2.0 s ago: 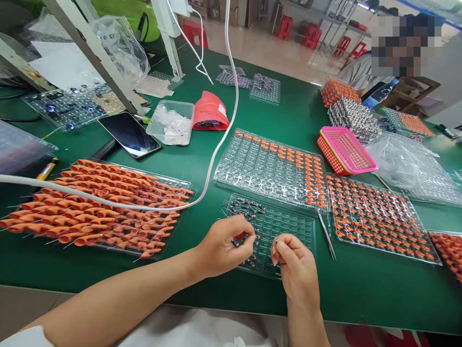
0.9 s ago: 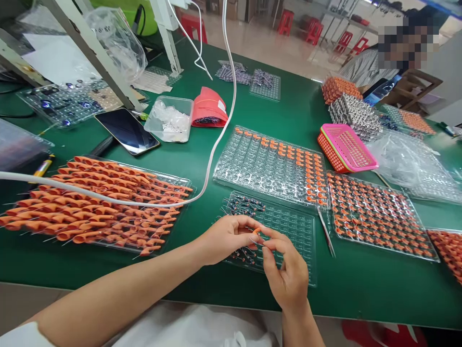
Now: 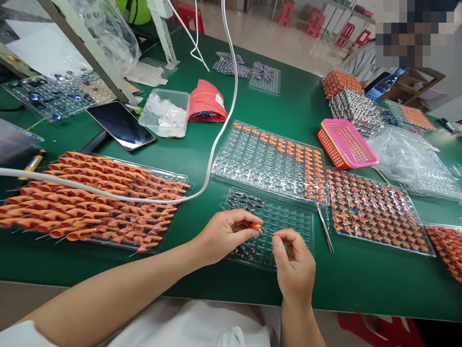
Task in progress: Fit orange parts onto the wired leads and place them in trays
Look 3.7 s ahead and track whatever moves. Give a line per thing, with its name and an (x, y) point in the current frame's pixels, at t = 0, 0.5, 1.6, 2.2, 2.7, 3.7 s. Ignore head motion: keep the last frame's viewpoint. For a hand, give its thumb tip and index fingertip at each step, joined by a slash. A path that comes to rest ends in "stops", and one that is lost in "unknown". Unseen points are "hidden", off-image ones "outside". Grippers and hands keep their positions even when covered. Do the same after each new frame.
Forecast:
orange cone-shaped part: (256, 227) (257, 229) (261, 234) (263, 236) (263, 236) (265, 233)
thin wired lead with dark bead: (271, 234) (269, 234) (267, 233) (266, 236) (267, 237) (260, 232)
left hand: (260, 233)/(262, 225) (258, 233)/(264, 228) (262, 238)/(268, 231) (260, 240)/(264, 235) (260, 240)/(266, 235) (260, 241)/(261, 229)
right hand: (277, 239)/(274, 240) (275, 239)/(271, 238) (267, 243)/(269, 232) (270, 243)/(268, 240) (269, 244)/(268, 240) (276, 240)/(274, 244)

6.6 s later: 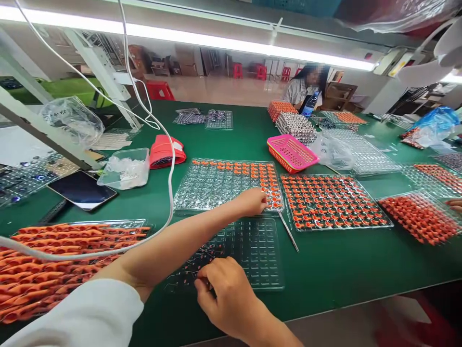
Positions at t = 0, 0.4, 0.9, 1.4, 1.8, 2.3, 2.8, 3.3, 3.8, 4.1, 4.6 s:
orange cone-shaped part: hidden hidden (259, 197) (196, 230) (199, 244) (197, 241) (183, 243) (191, 260) (190, 264) (186, 267) (181, 272)
thin wired lead with dark bead: hidden hidden hidden hidden hidden (215, 246) (206, 261) (208, 258) (208, 264) (210, 266) (218, 265)
left hand: (266, 206)/(264, 207) (267, 206)/(263, 209) (263, 203)/(262, 205) (197, 236)/(202, 226) (199, 240)/(204, 238) (196, 240)/(199, 233) (190, 246)/(193, 244) (205, 259)/(207, 263) (204, 262)/(205, 265) (200, 263)/(201, 267) (197, 260)/(198, 267)
right hand: (202, 282)/(200, 283) (202, 281)/(200, 283) (206, 272)/(203, 277) (236, 261)/(232, 261) (220, 244)/(216, 249) (220, 245)/(217, 248) (215, 264)/(209, 254) (214, 267)/(204, 254) (215, 265)/(211, 268) (216, 263)/(216, 268) (220, 259)/(221, 263)

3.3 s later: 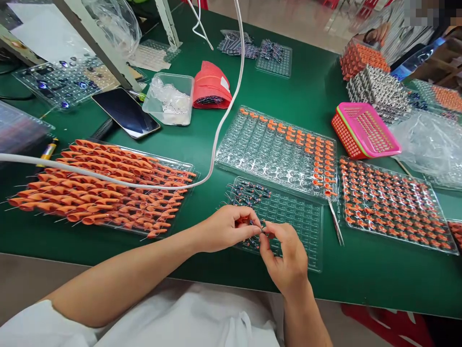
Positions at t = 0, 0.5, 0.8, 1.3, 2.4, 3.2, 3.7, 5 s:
orange cone-shaped part: (243, 224) (243, 227) (242, 231) (239, 235) (258, 221) (260, 226) (260, 226) (266, 230)
thin wired lead with dark bead: (262, 228) (262, 234) (265, 238) (269, 236) (268, 229) (263, 226) (263, 228) (269, 230)
left hand: (260, 229)/(258, 231) (258, 231)/(258, 233) (256, 232)/(258, 236) (256, 229)/(257, 236) (255, 224)/(271, 209) (253, 232)/(274, 211) (257, 230)/(271, 212) (262, 234)/(269, 231)
right hand: (265, 237)/(264, 226) (268, 237)/(266, 240) (269, 235)/(268, 240) (273, 232)/(272, 236) (275, 233)/(272, 237) (267, 234)/(262, 229) (267, 235)/(263, 231) (270, 239)/(270, 232)

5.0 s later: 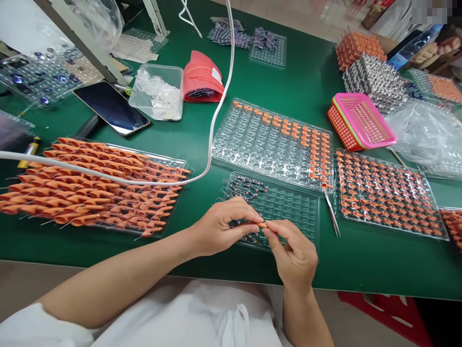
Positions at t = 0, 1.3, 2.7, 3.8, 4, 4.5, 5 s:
orange cone-shaped part: (263, 225) (263, 221) (103, 180) hidden hidden hidden hidden
orange cone-shaped part: hidden hidden hidden hidden hidden (326, 166) (248, 204)
left hand: (258, 229)/(265, 225) (253, 221)/(259, 221) (111, 174)/(111, 182) (316, 180)/(312, 178) (317, 179)/(309, 179) (324, 176)/(319, 180) (252, 209)/(251, 196)
right hand: (267, 233)/(266, 227) (271, 227)/(270, 228) (261, 241)/(258, 235) (257, 242)/(252, 243) (254, 246)/(250, 247) (258, 242)/(253, 243) (272, 237)/(267, 238)

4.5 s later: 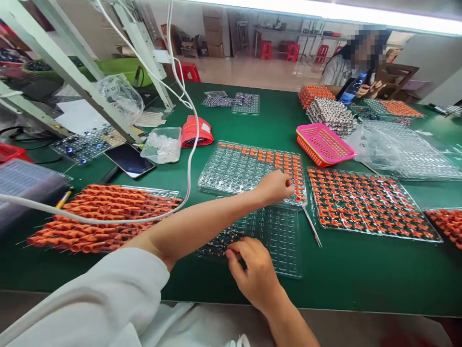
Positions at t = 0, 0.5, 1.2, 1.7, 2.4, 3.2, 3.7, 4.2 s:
orange cone-shaped part: (290, 181) (222, 219) (218, 227) (215, 237) (211, 232) (212, 236) (208, 231) (223, 227)
thin wired lead with dark bead: hidden hidden (236, 247) (232, 240) (229, 237) (237, 244) (243, 241) (241, 234)
left hand: (291, 190)/(287, 193) (223, 222)/(226, 212) (220, 230)/(227, 225) (230, 243)/(230, 243) (226, 235)/(223, 243) (224, 239)/(223, 246) (221, 232)/(219, 238) (224, 228)/(234, 232)
right hand: (232, 252)/(228, 255) (246, 248)/(242, 250) (240, 244)/(238, 247) (236, 238)/(236, 239) (237, 246)/(228, 239) (240, 242)/(238, 246) (246, 239)/(244, 242) (246, 238)/(243, 237)

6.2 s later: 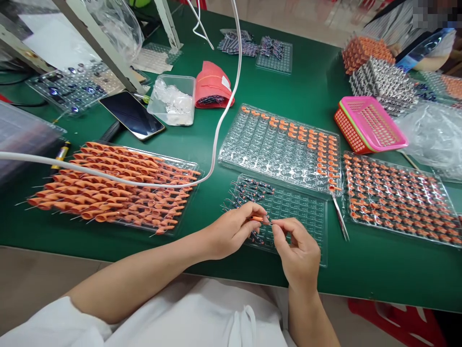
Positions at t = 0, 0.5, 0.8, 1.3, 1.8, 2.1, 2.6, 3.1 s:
orange cone-shaped part: (258, 219) (262, 221) (263, 222) (264, 227) (264, 224) (265, 226) stops
left hand: (258, 221)/(266, 218) (263, 224)/(268, 221) (263, 227)/(265, 223) (264, 231)/(268, 226) (264, 229)/(267, 223) (265, 231)/(269, 226) (266, 233)/(268, 227) (266, 235)/(270, 229)
right hand: (276, 228)/(271, 227) (272, 230)/(271, 229) (273, 230)/(270, 230) (272, 233)/(273, 231) (274, 235)/(275, 230) (276, 235)/(275, 231) (273, 235)/(272, 231) (270, 237)/(269, 232)

